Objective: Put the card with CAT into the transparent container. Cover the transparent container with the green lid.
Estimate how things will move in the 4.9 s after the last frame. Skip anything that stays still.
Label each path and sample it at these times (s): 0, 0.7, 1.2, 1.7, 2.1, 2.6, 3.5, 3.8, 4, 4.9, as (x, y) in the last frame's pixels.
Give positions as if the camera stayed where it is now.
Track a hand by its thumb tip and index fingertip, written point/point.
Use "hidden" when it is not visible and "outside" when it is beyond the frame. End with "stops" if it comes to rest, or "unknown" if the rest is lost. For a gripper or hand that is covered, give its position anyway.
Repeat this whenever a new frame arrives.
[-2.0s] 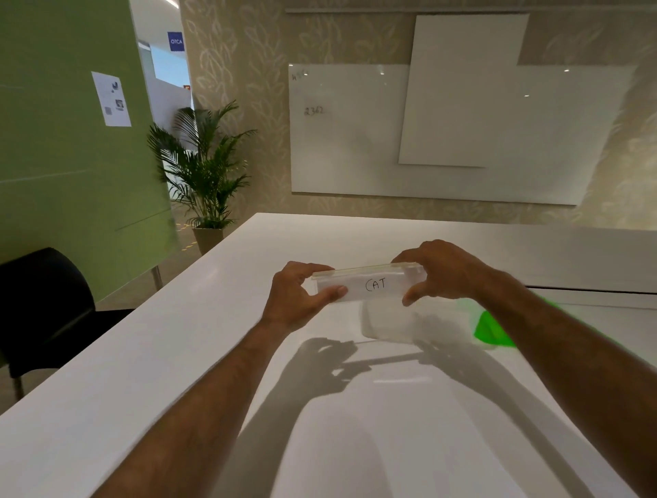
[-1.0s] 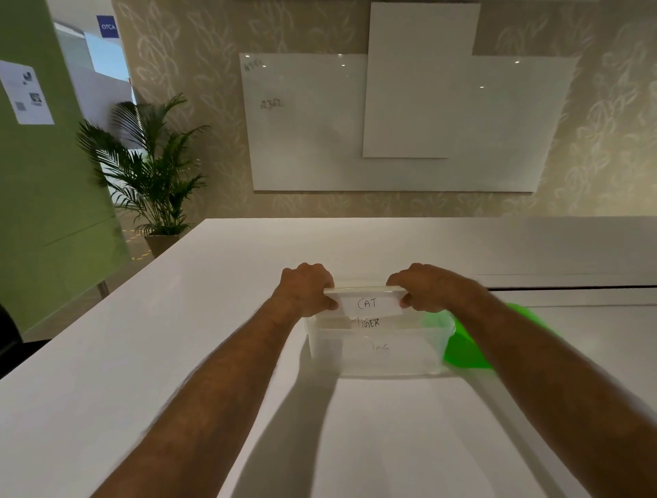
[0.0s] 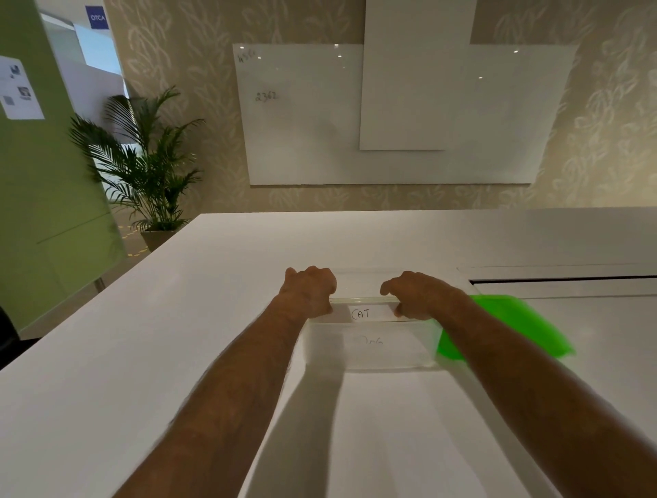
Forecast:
CAT card in clear holder: (360, 312) (349, 425) stops
transparent plastic container: (372, 332) (372, 332) (371, 328) (373, 336) (370, 372) (366, 446) (360, 471) stops
left hand: (329, 304)/(330, 288) (330, 276)/(301, 264) (309, 295)/(311, 300) (290, 305)/(304, 298) (267, 347)/(295, 326) (236, 423)/(286, 390) (244, 403)/(236, 355) (382, 374)/(325, 289) (441, 350)/(382, 275) (527, 321)/(451, 283)
right hand: (397, 308)/(382, 289) (400, 268)/(416, 258) (450, 277)/(411, 294) (462, 284)/(412, 300) (479, 316)/(416, 323) (497, 391)/(433, 374) (503, 415)/(470, 371) (500, 364)/(518, 314) (528, 350)/(545, 296) (568, 327)/(586, 307)

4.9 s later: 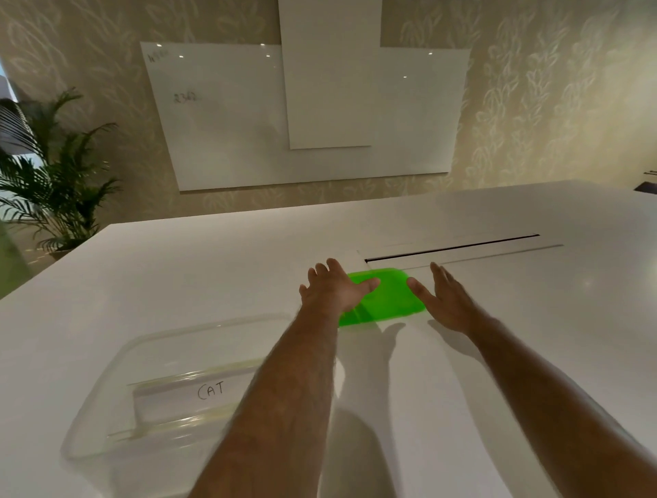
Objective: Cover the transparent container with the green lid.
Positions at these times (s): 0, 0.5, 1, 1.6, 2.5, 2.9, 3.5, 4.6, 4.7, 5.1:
green plastic lid: (376, 296) (367, 293) (391, 290) (373, 259) (244, 296) (213, 295) (194, 272) (202, 327) (202, 332) (214, 356)
left hand: (378, 283)/(326, 261) (385, 305)/(342, 305) (351, 299)/(333, 282) (324, 236)/(318, 237) (177, 260)/(183, 265) (143, 276)/(144, 285) (148, 271)/(174, 281) (124, 296)/(124, 293) (124, 297)/(122, 295) (143, 321)/(147, 315)
right hand: (409, 283)/(435, 267) (410, 282)/(416, 300) (431, 295)/(432, 288) (431, 235)/(437, 214) (306, 295)/(306, 271) (281, 280)/(281, 274) (239, 281)/(237, 261) (275, 281)/(263, 269) (276, 287)/(264, 273) (280, 309)/(278, 295)

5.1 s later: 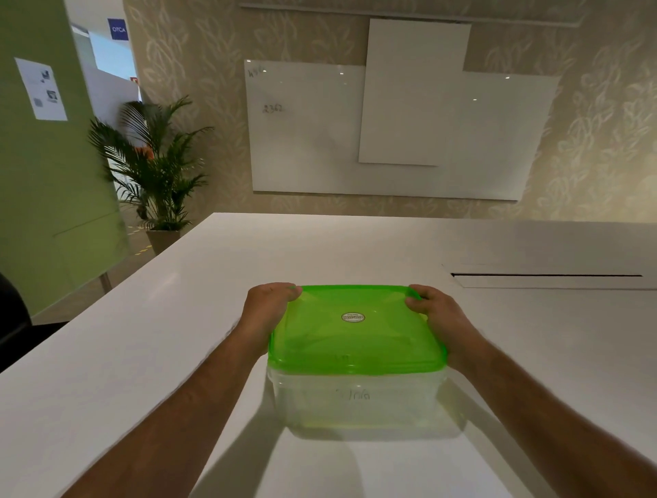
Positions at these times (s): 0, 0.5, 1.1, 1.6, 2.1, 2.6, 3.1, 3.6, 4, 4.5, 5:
green plastic lid: (356, 328) (356, 335) (356, 338) (356, 336) (356, 336) (356, 339) stops
left hand: (299, 290)/(299, 286) (300, 301)/(301, 302) (301, 305)/(301, 307) (306, 303)/(299, 308) (298, 295)/(297, 298) (296, 295)/(294, 300) (299, 297)/(295, 304) (302, 294)/(293, 305) (303, 294)/(298, 312) (305, 296)/(302, 314) (302, 300)/(307, 316)
right hand: (407, 299)/(404, 288) (402, 310)/(402, 301) (407, 310)/(398, 310) (406, 312)/(400, 323) (414, 308)/(400, 308) (415, 307)/(404, 307) (411, 311)/(405, 315) (410, 315)/(403, 322) stops

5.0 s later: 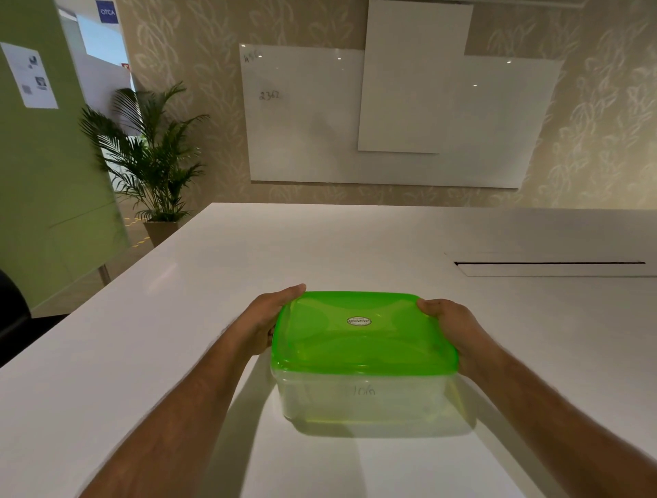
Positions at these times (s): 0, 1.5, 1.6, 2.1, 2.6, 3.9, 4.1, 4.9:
left hand: (306, 290)/(311, 307) (303, 361)/(275, 395) (304, 366)/(276, 397) (300, 365)/(277, 394) (301, 362)/(278, 393) (301, 376)/(289, 361) (301, 377)/(290, 363) (363, 338)/(345, 301)
right hand: (415, 307)/(407, 312) (422, 319)/(425, 344) (421, 318)/(423, 344) (420, 319)/(420, 340) (421, 319)/(419, 340) (422, 319)/(419, 339) (423, 319)/(420, 340) (367, 334)/(376, 297)

